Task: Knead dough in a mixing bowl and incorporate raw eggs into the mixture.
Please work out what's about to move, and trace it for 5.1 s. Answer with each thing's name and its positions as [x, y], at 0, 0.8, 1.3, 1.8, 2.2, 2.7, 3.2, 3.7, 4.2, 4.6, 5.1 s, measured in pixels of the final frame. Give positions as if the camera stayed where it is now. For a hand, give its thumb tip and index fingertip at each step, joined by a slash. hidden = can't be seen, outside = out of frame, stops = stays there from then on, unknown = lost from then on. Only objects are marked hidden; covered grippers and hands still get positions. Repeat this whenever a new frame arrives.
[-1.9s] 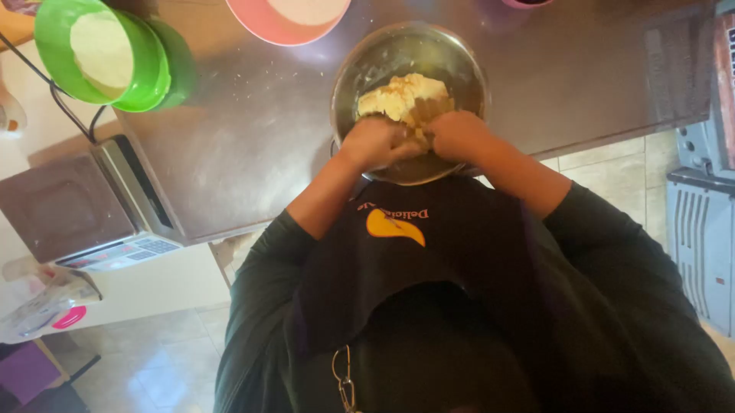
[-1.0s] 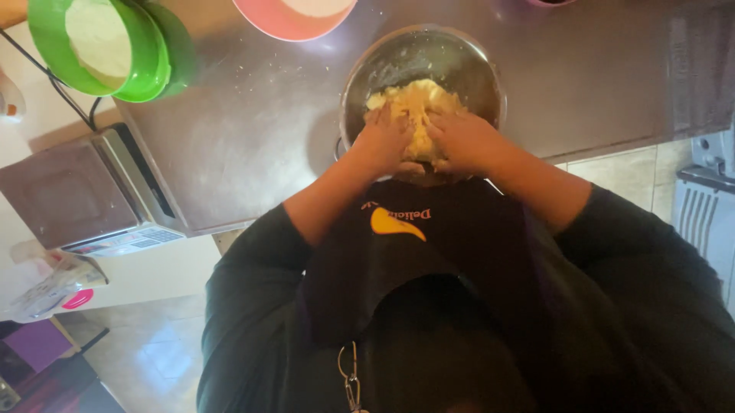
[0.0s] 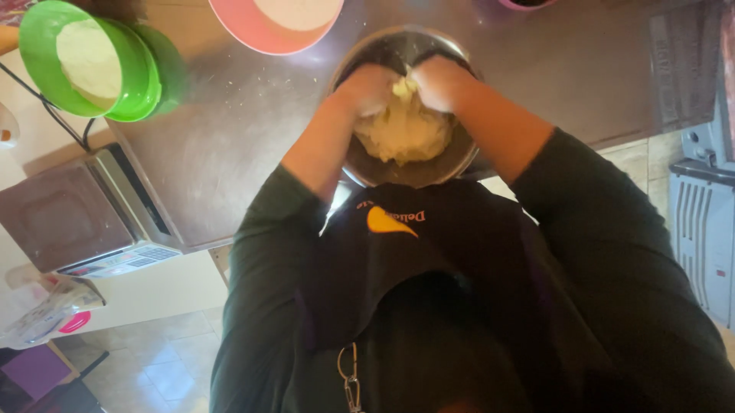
yellow dough: [403, 124] [407, 119] [408, 117] [401, 124] [405, 132] [404, 131] [400, 89] [400, 107] [406, 111] [405, 122] [398, 123]
left hand: [376, 96]/[392, 96] [387, 75]/[392, 74] [390, 72]/[393, 76] [378, 164]/[378, 92] [383, 171]/[372, 159] [418, 110]/[414, 122] [378, 84]/[391, 59] [420, 162]/[389, 152] [377, 105]/[382, 113] [408, 99]/[405, 84] [404, 179]/[403, 126]
right hand: [431, 88]/[427, 100] [421, 73]/[417, 74] [411, 73]/[412, 74] [435, 143]/[427, 100] [433, 155]/[440, 153] [423, 152]/[420, 144] [431, 97]/[415, 73] [431, 139]/[431, 139] [438, 91]/[431, 74] [409, 79]/[411, 80] [413, 176]/[401, 128]

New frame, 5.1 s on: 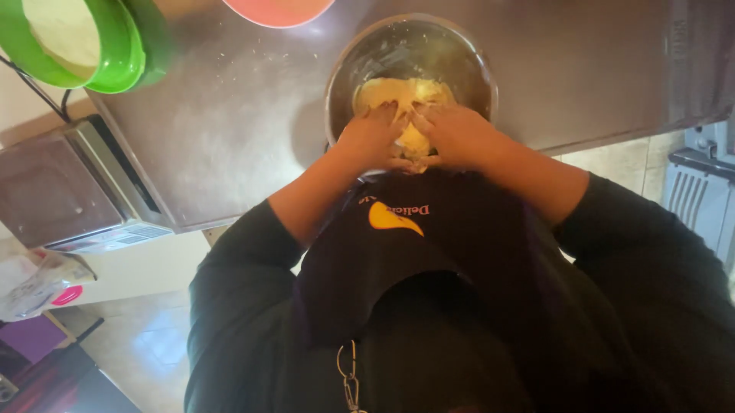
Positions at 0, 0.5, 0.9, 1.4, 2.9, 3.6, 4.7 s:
yellow dough: [405, 111] [406, 108] [403, 107] [402, 112] [403, 107] [407, 121] [407, 89]
left hand: [410, 169]/[410, 114] [399, 130]/[398, 79] [382, 62]/[387, 65] [384, 65]/[389, 63] [393, 131]/[390, 71] [380, 142]/[371, 143] [408, 64]/[401, 35]
right hand: [419, 166]/[408, 116] [417, 128]/[417, 69] [435, 62]/[421, 68] [422, 66]/[416, 73] [408, 129]/[417, 76] [437, 132]/[444, 131] [426, 132]/[421, 31]

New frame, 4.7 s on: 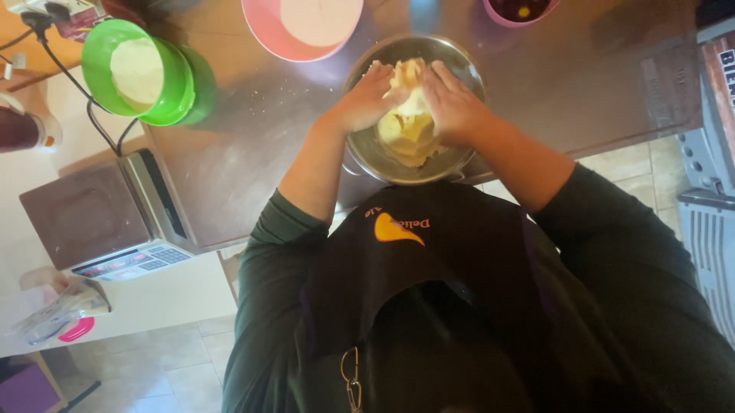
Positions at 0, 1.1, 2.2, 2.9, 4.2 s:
yellow dough: [408, 112] [412, 123] [414, 129] [417, 134] [416, 124]
left hand: [408, 89]/[402, 67] [400, 138]/[400, 137] [416, 179]/[410, 136] [405, 146]/[401, 121] [409, 150]/[404, 87]
right hand: [427, 151]/[420, 63] [438, 119]/[436, 118] [429, 134]/[429, 127] [421, 128]/[429, 109] [423, 132]/[426, 102]

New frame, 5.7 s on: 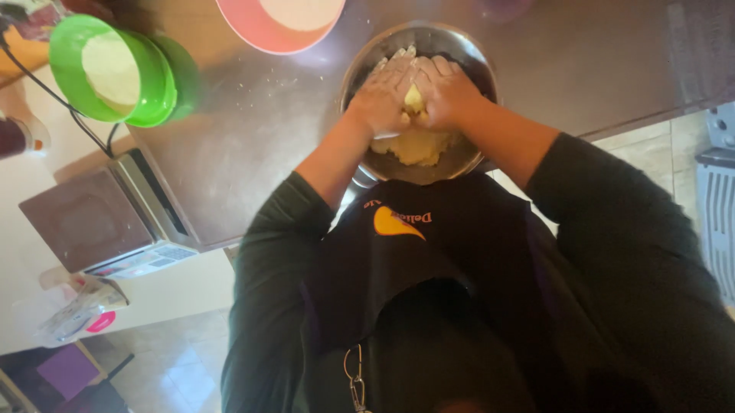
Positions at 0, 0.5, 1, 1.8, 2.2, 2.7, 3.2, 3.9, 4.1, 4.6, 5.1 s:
yellow dough: [413, 120] [413, 131] [412, 128] [409, 109] [412, 102] [415, 114] [416, 130] [406, 113] [406, 120] [410, 125] [405, 126]
left hand: [419, 120]/[415, 61] [376, 153]/[375, 156] [422, 142]/[406, 141] [405, 123]/[398, 74] [420, 159]/[412, 122] [391, 105]/[392, 98] [412, 110]/[412, 86] [409, 149]/[407, 123] [398, 135]/[402, 105] [392, 78]/[395, 84] [382, 86]/[391, 91]
right hand: [404, 116]/[409, 71] [447, 135]/[453, 128] [424, 149]/[428, 143] [437, 107]/[420, 81] [439, 124]/[442, 119] [444, 91]/[435, 78] [411, 99]/[410, 93] [419, 158]/[412, 124] [415, 149]/[418, 92] [432, 80]/[426, 90] [417, 92]/[415, 88]

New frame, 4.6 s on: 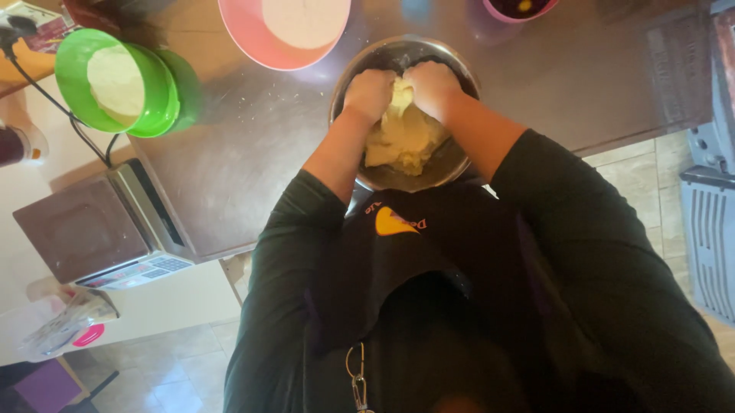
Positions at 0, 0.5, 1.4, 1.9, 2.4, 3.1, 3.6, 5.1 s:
yellow dough: [404, 130] [399, 131] [404, 117] [401, 134] [402, 131] [408, 115] [408, 98] [402, 123]
left hand: [386, 85]/[389, 91] [376, 92]/[385, 97] [395, 118]/[391, 83] [387, 101]/[397, 73] [384, 150]/[368, 151] [402, 132]/[397, 124] [382, 114]/[397, 50] [407, 171]/[409, 131]
right hand: [424, 86]/[419, 96] [410, 98]/[408, 94] [413, 143]/[408, 95] [424, 105]/[410, 95] [442, 130]/[442, 120] [418, 134]/[416, 131] [424, 124]/[412, 64] [439, 163]/[421, 132]

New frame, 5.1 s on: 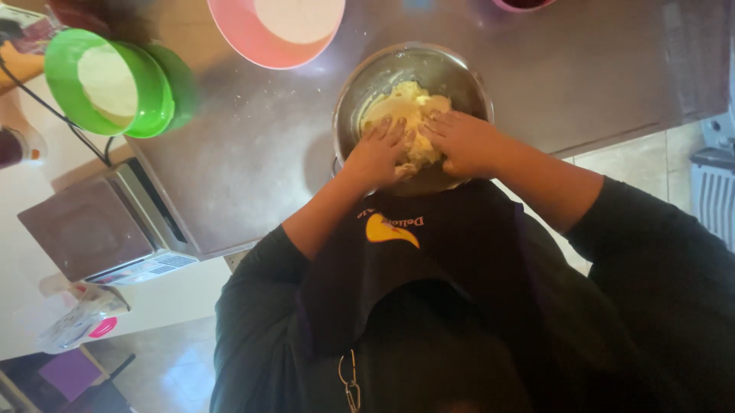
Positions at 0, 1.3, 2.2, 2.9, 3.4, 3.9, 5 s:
yellow dough: [408, 124] [409, 126] [407, 123] [421, 129] [411, 138] [416, 119] [414, 97]
left hand: [413, 172]/[415, 132] [392, 94]/[397, 91] [383, 81]/[389, 81] [419, 121]/[409, 77] [384, 167]/[383, 115] [423, 157]/[407, 147] [424, 161]/[416, 110]
right hand: [445, 164]/[427, 133] [437, 93]/[430, 98] [434, 85]/[427, 90] [433, 114]/[431, 91] [444, 181]/[432, 112] [419, 163]/[437, 145] [431, 126]/[427, 101]

